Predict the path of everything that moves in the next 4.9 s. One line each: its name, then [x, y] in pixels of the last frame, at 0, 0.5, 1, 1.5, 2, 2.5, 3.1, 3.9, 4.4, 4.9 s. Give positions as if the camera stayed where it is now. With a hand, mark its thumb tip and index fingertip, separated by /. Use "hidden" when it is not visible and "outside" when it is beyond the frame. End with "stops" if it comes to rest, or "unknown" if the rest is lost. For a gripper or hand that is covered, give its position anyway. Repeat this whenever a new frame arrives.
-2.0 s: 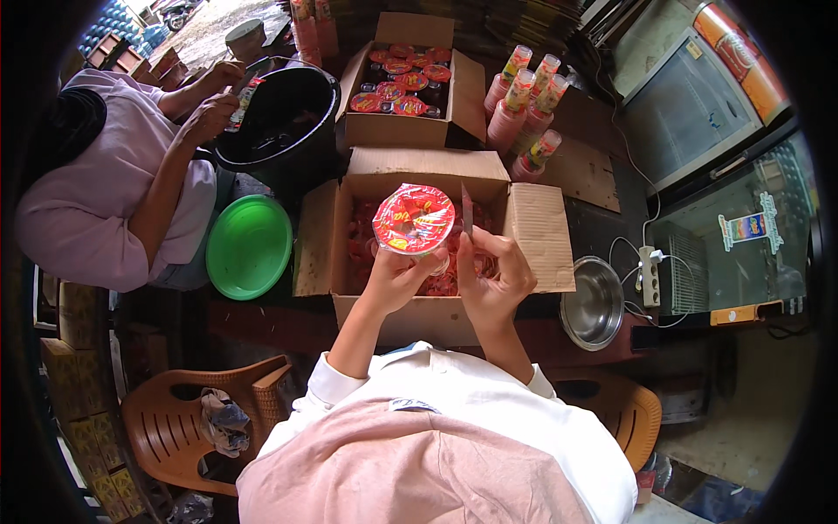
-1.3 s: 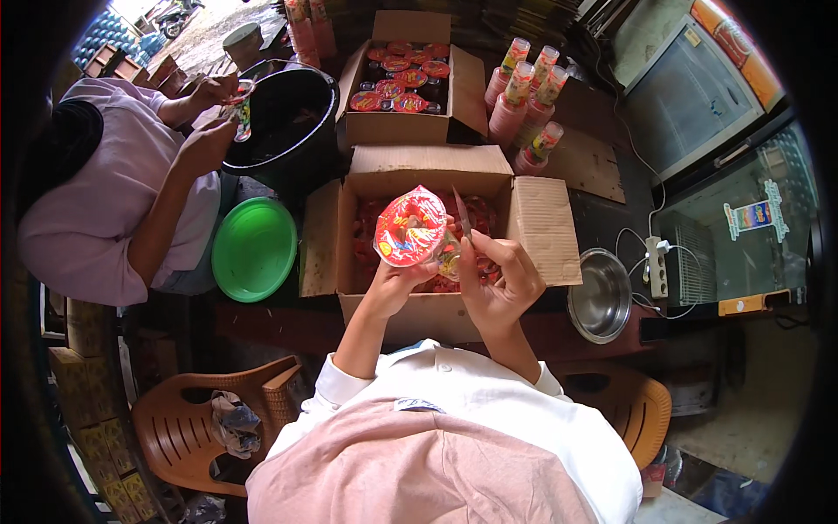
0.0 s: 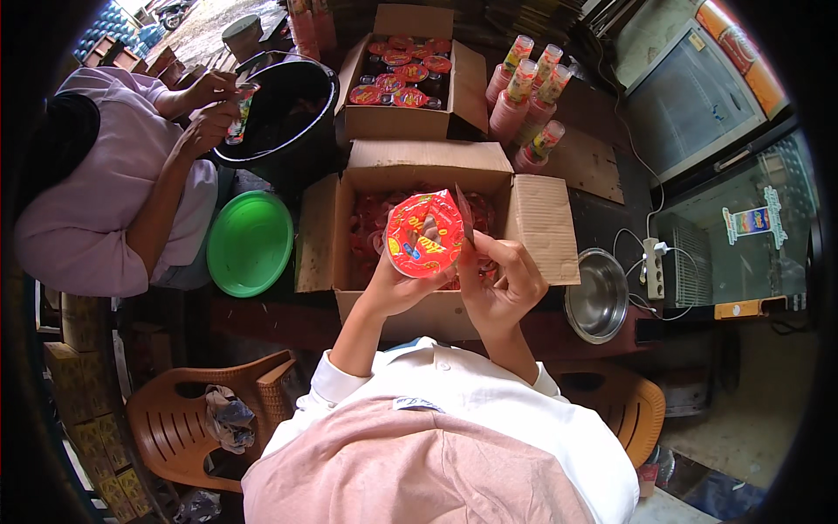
small metal knife: [465, 216] [464, 220] [466, 219] [472, 212] [482, 207] [469, 219] stops
left hand: [447, 271]/[441, 219] [449, 264]/[446, 233] [456, 266]/[453, 236] [446, 265]/[448, 233] [451, 266]/[449, 225] [451, 267]/[452, 237] [449, 272]/[450, 239] [448, 281]/[450, 246] [451, 273]/[449, 237] [454, 269]/[454, 239]
right hand: [463, 245]/[475, 236] [461, 247]/[474, 239] [463, 248]/[474, 238] [478, 235]/[482, 223] [484, 238]/[492, 227] [469, 248]/[479, 238] [474, 241]/[480, 226] [479, 242]/[484, 227] [471, 245]/[479, 232] [468, 250]/[479, 240]

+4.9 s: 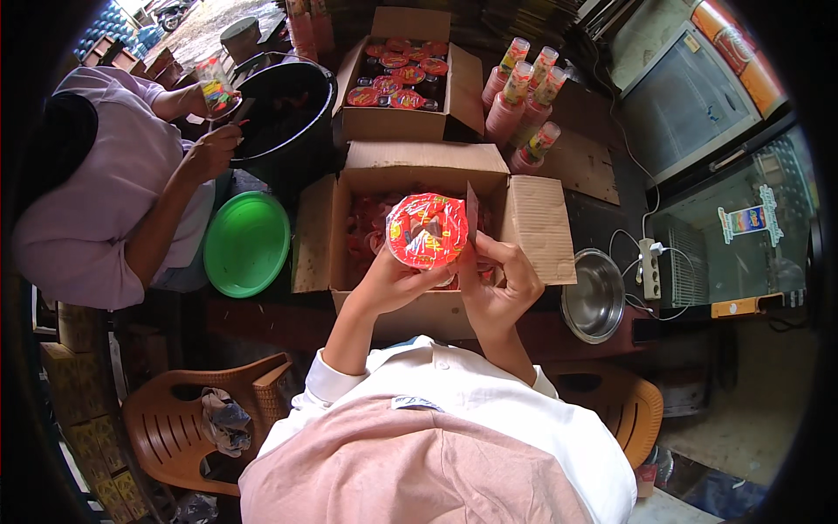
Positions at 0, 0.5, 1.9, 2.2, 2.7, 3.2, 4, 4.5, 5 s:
small metal knife: [471, 214] [478, 216] [473, 210] [466, 227] [462, 237] [468, 217] [475, 223] [469, 221] [475, 217]
left hand: [451, 267]/[451, 237] [452, 272]/[450, 232] [451, 279]/[451, 242] [446, 268]/[446, 238] [445, 266]/[441, 238] [447, 266]/[440, 229] [455, 282]/[453, 242] [449, 289]/[446, 242] [447, 272]/[436, 226]

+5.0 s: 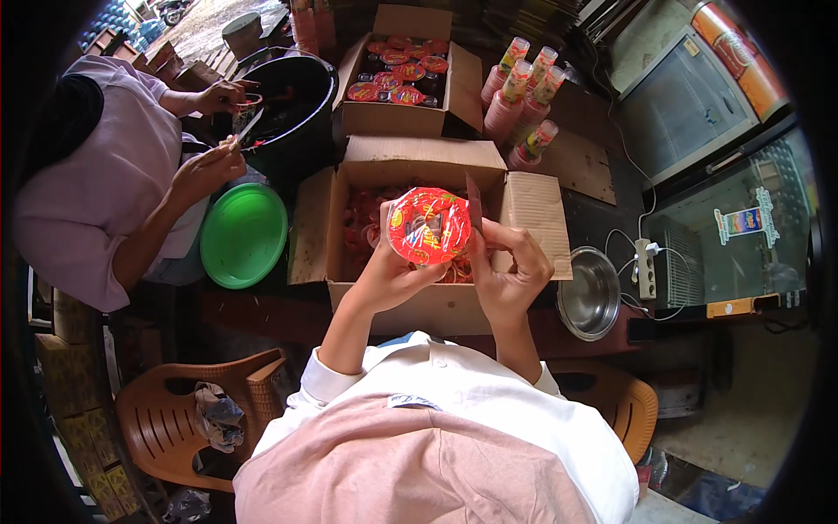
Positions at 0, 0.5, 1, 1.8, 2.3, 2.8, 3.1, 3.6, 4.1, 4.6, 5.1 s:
clear plastic cup with red lid: [429, 225] [431, 227] [431, 221] [431, 229] [429, 218] [434, 224] [431, 221] [437, 227] [440, 234] [446, 242] [431, 224]
left hand: [445, 261]/[435, 215] [443, 268]/[446, 236] [442, 257]/[427, 204] [432, 245]/[435, 210] [433, 245]/[437, 211] [439, 254]/[442, 221] [436, 250]/[443, 217] [446, 261]/[454, 233] [450, 271]/[448, 233] [453, 292]/[447, 224] [447, 259]/[437, 214]

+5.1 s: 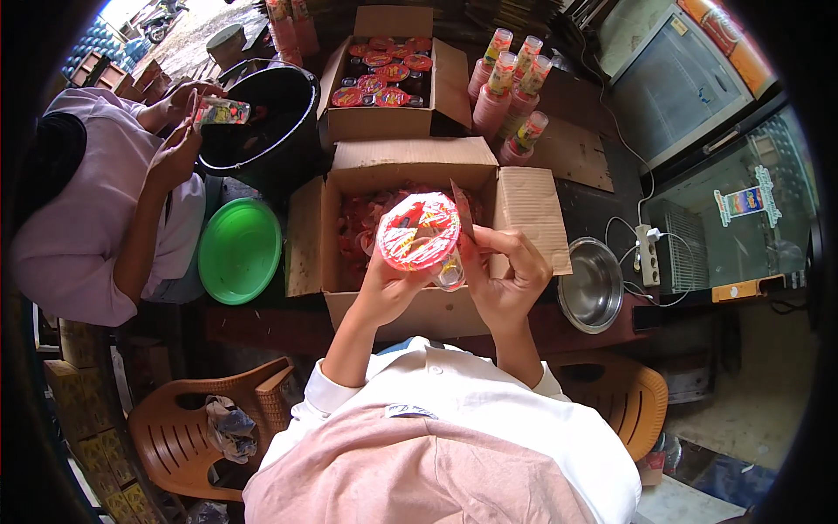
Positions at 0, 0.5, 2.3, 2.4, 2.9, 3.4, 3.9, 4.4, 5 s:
clear plastic cup with red lid: [419, 232] [417, 226] [420, 229] [419, 230] [423, 230] [431, 236] [426, 234] [435, 245] [420, 238]
left hand: [437, 267]/[425, 220] [433, 259]/[428, 220] [439, 260]/[432, 221] [439, 260]/[433, 223] [441, 263]/[433, 223] [446, 265]/[444, 229] [443, 268]/[437, 226] [442, 281]/[443, 234] [446, 275]/[445, 245]

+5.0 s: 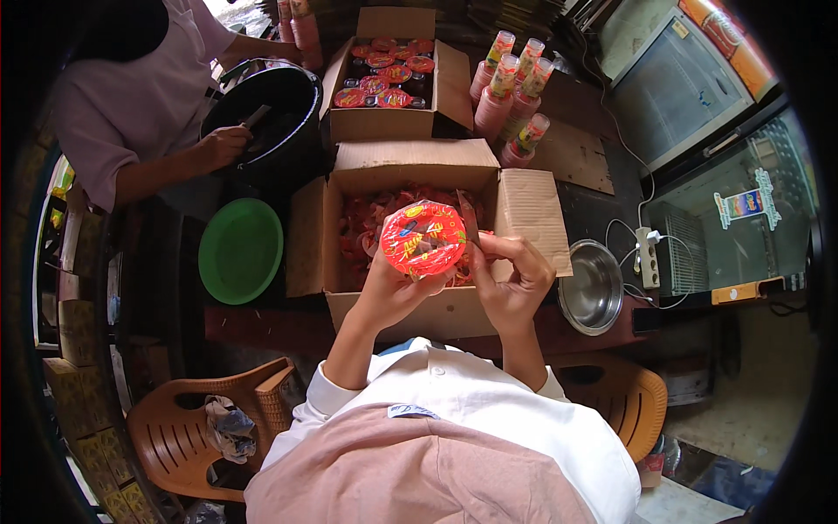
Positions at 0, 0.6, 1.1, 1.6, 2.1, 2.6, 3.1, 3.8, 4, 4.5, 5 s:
left hand: [448, 276]/[448, 246] [449, 280]/[449, 244] [449, 276]/[449, 244] [451, 288]/[451, 247] [449, 278]/[437, 227] [449, 269]/[446, 235] [445, 279]/[446, 244] [450, 269]/[449, 234] [448, 272]/[447, 238] stops

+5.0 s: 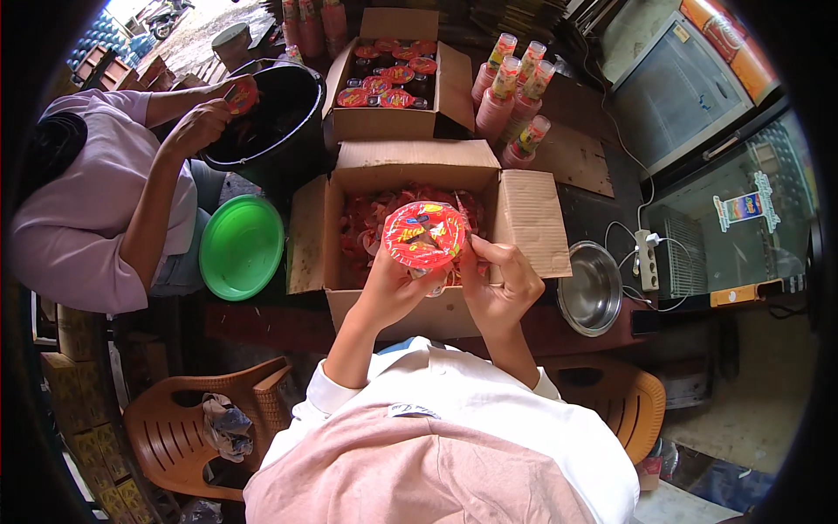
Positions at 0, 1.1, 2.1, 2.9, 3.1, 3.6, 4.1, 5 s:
clear plastic cup with red lid: [423, 236] [436, 246] [434, 252] [432, 249] [428, 246] [427, 241] [382, 219] [354, 240]
small metal knife: [463, 220] [470, 211] [466, 216] [471, 220] [469, 223] [485, 214] [459, 244] [452, 211]
left hand: [446, 267]/[446, 238] [448, 282]/[452, 245] [448, 286]/[427, 219] [452, 285]/[440, 229] [448, 286]/[438, 231] [449, 278]/[435, 229] [401, 244]/[380, 205] [372, 258]/[339, 220]
right hand: [465, 249]/[475, 241] [473, 245]/[481, 233] [471, 247]/[477, 237] [472, 249]/[480, 238] [471, 254]/[478, 244] [481, 243]/[489, 237] [470, 257]/[473, 227] [454, 237]/[459, 218]

